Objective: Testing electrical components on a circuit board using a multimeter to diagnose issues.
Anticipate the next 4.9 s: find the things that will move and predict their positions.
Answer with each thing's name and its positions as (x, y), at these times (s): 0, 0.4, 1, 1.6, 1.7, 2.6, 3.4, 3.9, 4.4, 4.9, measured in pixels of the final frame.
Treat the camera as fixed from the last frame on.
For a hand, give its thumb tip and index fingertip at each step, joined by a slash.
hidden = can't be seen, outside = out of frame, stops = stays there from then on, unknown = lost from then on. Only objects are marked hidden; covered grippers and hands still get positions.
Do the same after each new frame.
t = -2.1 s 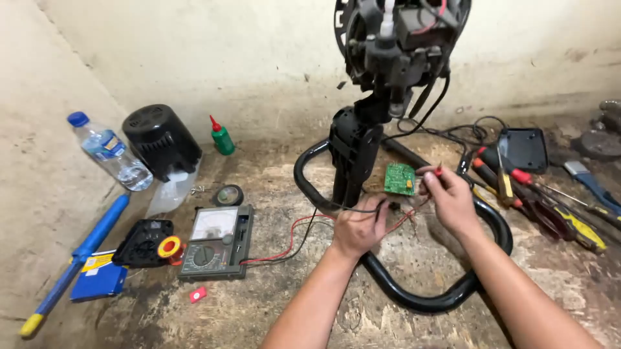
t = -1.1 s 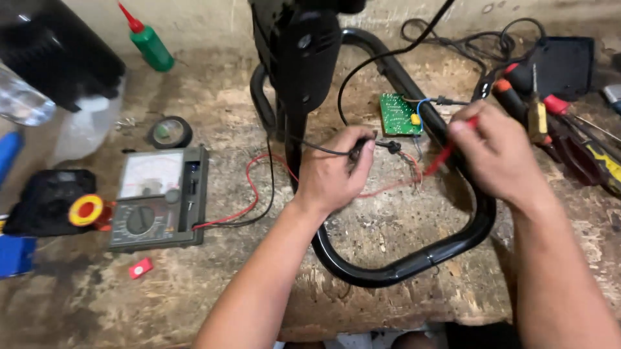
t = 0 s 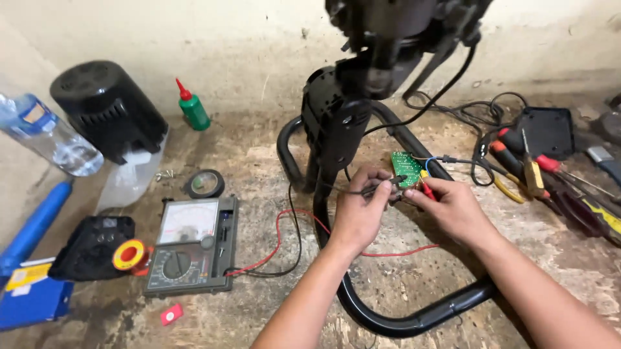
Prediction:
red multimeter probe: (428, 191) (454, 178) (422, 176) (418, 188) (416, 188) (429, 187) (438, 196) (423, 195) hidden hidden
black multimeter probe: (380, 186) (410, 188) (390, 189) (373, 196) (371, 196) hidden hidden hidden (379, 200) (375, 201)
left hand: (386, 183)/(389, 173) (414, 196)/(415, 175) (382, 192)/(365, 156) (384, 185)/(392, 174) (383, 186)/(390, 174) (387, 189)/(390, 184) (395, 195)/(400, 192) (393, 193)/(397, 191) (396, 196)/(398, 189) (393, 197)/(391, 197)
right hand: (409, 196)/(414, 203) (433, 176)/(424, 174) (397, 175)/(397, 180) (393, 191)/(406, 192) (391, 194)/(403, 192) (402, 187)/(403, 181) (440, 160)/(412, 172) (414, 169)/(406, 195) (407, 176)/(401, 189) (412, 172)/(422, 196)

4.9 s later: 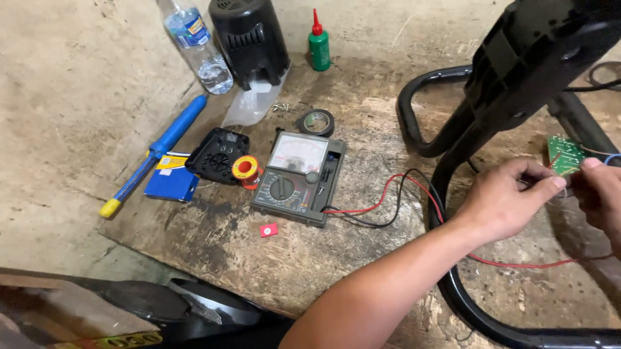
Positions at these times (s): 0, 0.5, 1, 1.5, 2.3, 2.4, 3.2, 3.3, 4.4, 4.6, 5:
black multimeter probe: (527, 182) (525, 181) (519, 179) (536, 193) stops
left hand: (563, 182)/(552, 183) (558, 180)/(550, 182) (549, 180)/(546, 174) (561, 194)/(556, 191) (559, 198)/(552, 196) (560, 198)/(553, 196) (564, 188)/(556, 186) (564, 188)/(557, 186) (561, 191)/(553, 188) (558, 190)/(555, 184) (564, 189)/(556, 187)
right hand: (587, 161)/(591, 195) (584, 159)/(580, 198) (586, 159)/(579, 195) (601, 164)/(596, 163) unknown

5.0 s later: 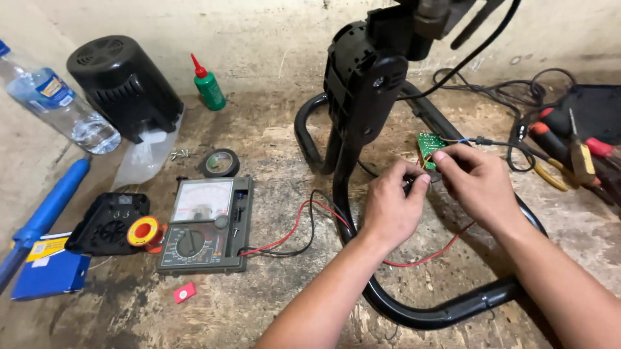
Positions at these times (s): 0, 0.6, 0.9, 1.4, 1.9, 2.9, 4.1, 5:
right hand: (436, 155)/(432, 164) (447, 155)/(451, 170) (446, 155)/(453, 175) (439, 155)/(449, 174) (434, 160)/(441, 178) (435, 162)/(445, 165) (448, 154)/(448, 157) (437, 164)/(436, 166)

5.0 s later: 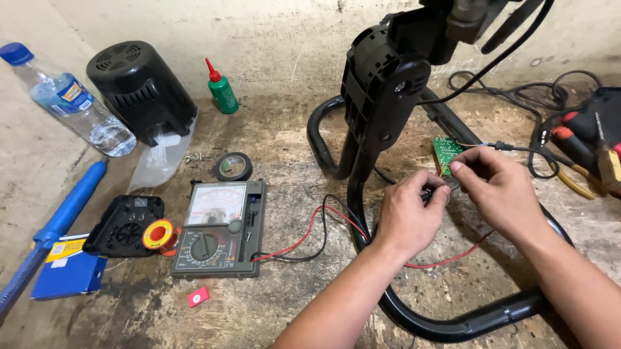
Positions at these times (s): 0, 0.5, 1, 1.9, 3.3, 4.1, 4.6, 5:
right hand: (454, 166)/(453, 168) (452, 170)/(452, 164) (450, 172)/(453, 165) (449, 175)/(453, 162) (451, 169)/(451, 155) (448, 173)/(451, 166) stops

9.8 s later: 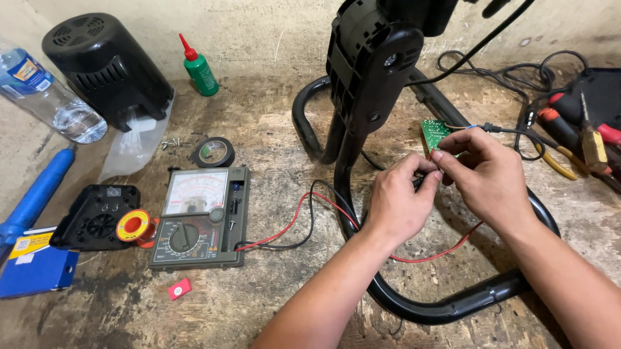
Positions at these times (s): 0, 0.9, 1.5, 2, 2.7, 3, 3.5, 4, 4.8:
right hand: (434, 157)/(440, 148) (434, 158)/(438, 149) (433, 158)/(436, 149) (434, 157)/(436, 149) (447, 147)/(449, 156) (442, 148)/(450, 146) (441, 151)/(442, 149) (438, 156)/(442, 146) (435, 157)/(439, 151)

